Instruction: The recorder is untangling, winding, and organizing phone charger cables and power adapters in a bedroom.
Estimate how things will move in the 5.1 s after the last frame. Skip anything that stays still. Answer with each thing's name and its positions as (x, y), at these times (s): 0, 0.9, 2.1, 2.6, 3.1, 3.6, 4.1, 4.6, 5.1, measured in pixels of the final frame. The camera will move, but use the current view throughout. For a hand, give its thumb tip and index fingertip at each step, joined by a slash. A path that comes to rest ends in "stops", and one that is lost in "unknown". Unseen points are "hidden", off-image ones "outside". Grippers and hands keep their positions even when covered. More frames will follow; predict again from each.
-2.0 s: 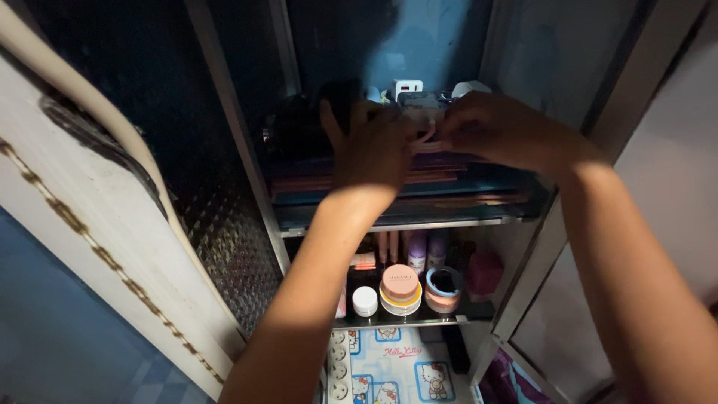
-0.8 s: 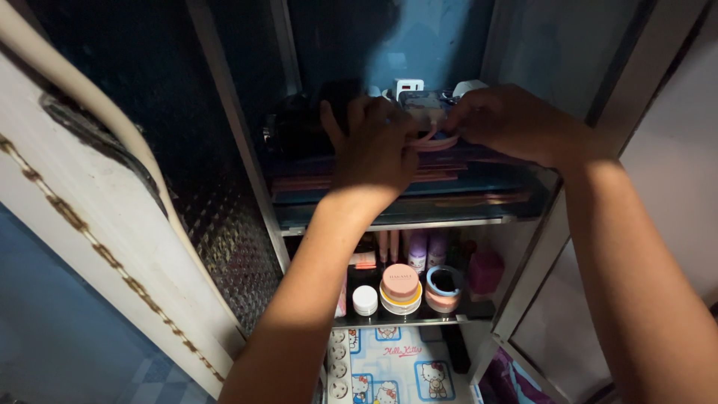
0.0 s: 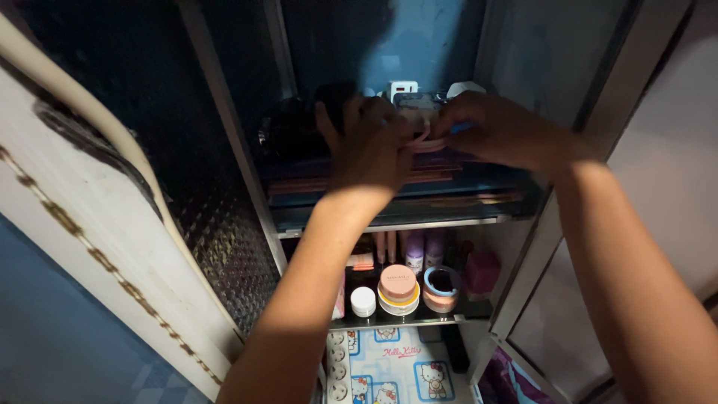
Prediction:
white phone charger with cable: (464, 89) (461, 96) hidden (674, 303) outside outside outside outside outside
left hand: (406, 156)/(416, 127) (427, 137)/(408, 120) (472, 150)/(473, 140) (555, 298)/(524, 239) outside outside outside outside outside
right hand: (449, 144)/(439, 137) (443, 105)/(466, 93) (498, 142)/(498, 117) (645, 324)/(648, 305) outside outside unknown

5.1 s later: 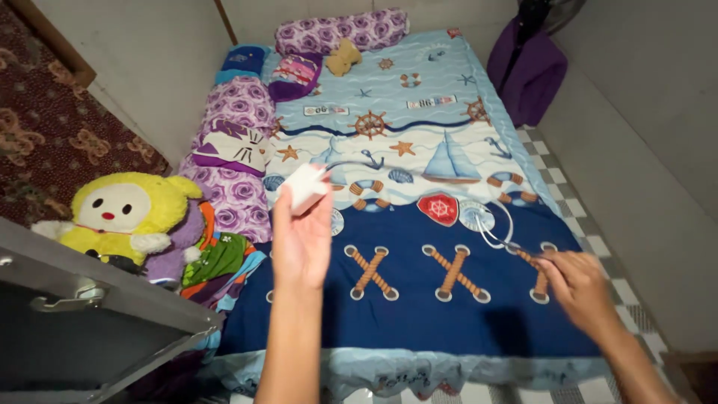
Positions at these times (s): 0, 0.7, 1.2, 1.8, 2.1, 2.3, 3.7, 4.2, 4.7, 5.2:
white phone charger with cable: (305, 187) (413, 237) (411, 244) (399, 293) (399, 301) (384, 288) (236, 149) (309, 144) (401, 225) (418, 228)
left hand: (281, 190)/(305, 173) (404, 237)/(410, 218) (401, 247)/(406, 231) (390, 269)/(404, 271) (398, 273)/(397, 271) (383, 260)/(389, 263) (214, 122)/(228, 120) (283, 117)/(308, 117) (384, 212)/(383, 191) (406, 239)/(393, 202)
right hand: (537, 265)/(540, 259) (427, 306)/(430, 312) (455, 264)/(440, 261) (474, 249)/(477, 242) (478, 262)/(457, 242) (488, 263)/(460, 240) (563, 386)/(576, 385) (536, 312)/(534, 280) (436, 234)/(426, 227) (428, 251)/(426, 225)

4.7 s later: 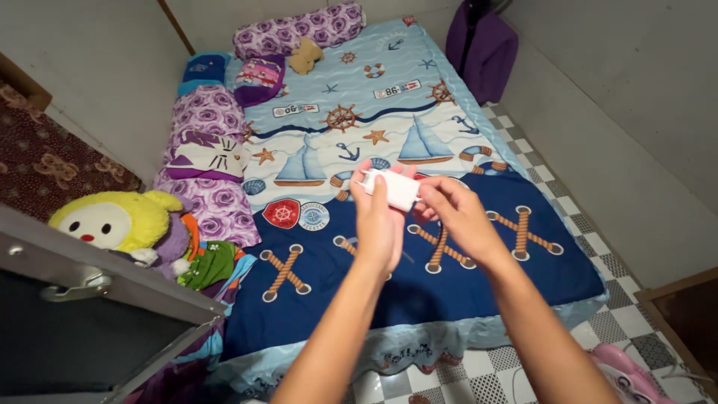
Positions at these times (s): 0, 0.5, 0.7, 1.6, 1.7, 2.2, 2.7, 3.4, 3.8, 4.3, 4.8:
white phone charger with cable: (393, 190) (409, 187) (411, 198) (405, 218) (403, 218) (411, 214) (405, 216) (404, 216) (407, 209) (364, 215) (382, 226)
left hand: (376, 178)/(372, 161) (399, 197)/(384, 167) (407, 204)/(401, 181) (409, 212)/(397, 185) (402, 210)/(396, 186) (396, 206)/(401, 182) (394, 193)/(408, 190) (396, 197)/(405, 187) (410, 202)/(403, 183) (344, 198)/(345, 194) (363, 209)/(369, 212)
right hand: (426, 193)/(416, 190) (420, 206)/(416, 185) (420, 217)/(420, 192) (432, 235)/(447, 206) (441, 237)/(449, 200) (420, 222)/(423, 210) (423, 224)/(421, 215) (417, 231)/(418, 217) (423, 222)/(417, 211) (439, 243)/(434, 240) (435, 201)/(434, 197)

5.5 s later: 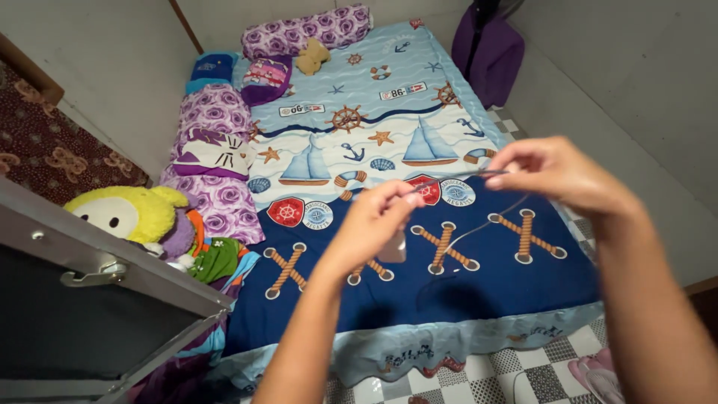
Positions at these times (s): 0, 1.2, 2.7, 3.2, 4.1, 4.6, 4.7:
white phone charger with cable: (393, 245) (357, 224) (334, 232) (306, 231) (398, 271) (357, 235) (345, 231)
left hand: (417, 201)/(420, 207) (363, 167)/(368, 179) (308, 167)/(325, 174) (286, 162)/(304, 169) (422, 205)/(446, 213) (346, 157)/(378, 149) (334, 155)/(362, 145)
right hand: (496, 184)/(489, 178) (602, 248)/(600, 239) (562, 217)/(565, 209) (579, 257)/(583, 253) (412, 230)/(429, 213) (403, 295)/(404, 289) (403, 299)/(402, 293)

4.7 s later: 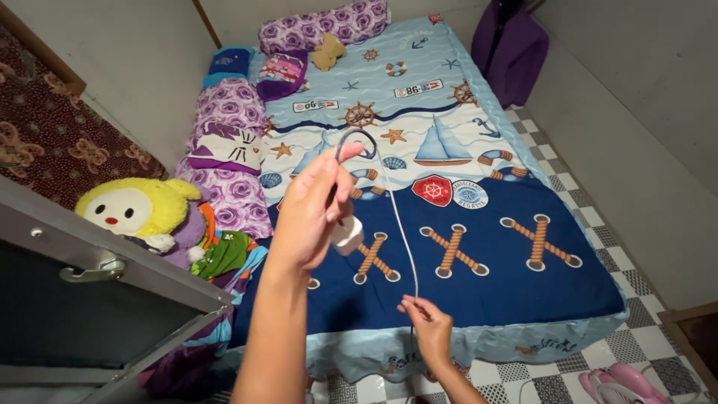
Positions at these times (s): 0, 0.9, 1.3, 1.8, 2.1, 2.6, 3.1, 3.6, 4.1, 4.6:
white phone charger with cable: (347, 233) (320, 243) (313, 223) (339, 203) (346, 226) (369, 240) (366, 231) (366, 242) (389, 254) (395, 249)
left hand: (332, 159)/(361, 149) (289, 167)/(314, 163) (265, 135)/(288, 122) (342, 145)/(354, 137) (368, 173)/(381, 173) (378, 182)/(396, 185) (362, 172)/(375, 170) (371, 180)/(384, 183) (398, 186)/(398, 206) (400, 180)/(412, 190)
right hand: (406, 302)/(405, 295) (517, 274)/(524, 270) (566, 264)/(571, 261) (445, 265)/(442, 273) (457, 230)/(446, 239) (547, 149)/(529, 153) (499, 264)/(491, 265) (515, 234)/(511, 225) (411, 196)/(406, 177) (426, 182)/(417, 172)

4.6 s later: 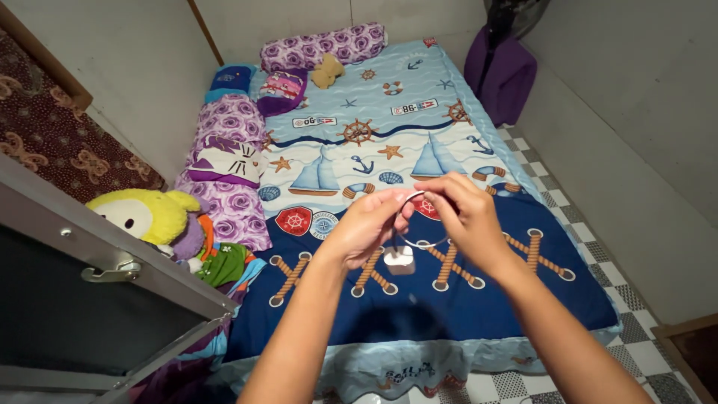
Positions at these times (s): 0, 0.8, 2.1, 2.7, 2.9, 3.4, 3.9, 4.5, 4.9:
white phone charger with cable: (399, 259) (404, 265) (397, 263) (384, 262) (387, 267) (385, 272) (388, 278) (392, 275) (372, 263)
left hand: (404, 194)/(416, 204) (405, 186)/(418, 199) (388, 184)/(405, 194) (355, 184)/(370, 192) (369, 194)/(384, 200) (374, 207)/(390, 212) (375, 210)/(389, 211) (371, 201)/(382, 212) (332, 182)/(343, 192)
right hand: (430, 196)/(421, 186) (434, 190)/(421, 178) (429, 188)/(418, 174) (462, 219)/(454, 205) (450, 217)/(441, 195) (413, 200)/(394, 184) (408, 203)/(386, 186) (421, 200)/(409, 192) (482, 234)/(481, 221)

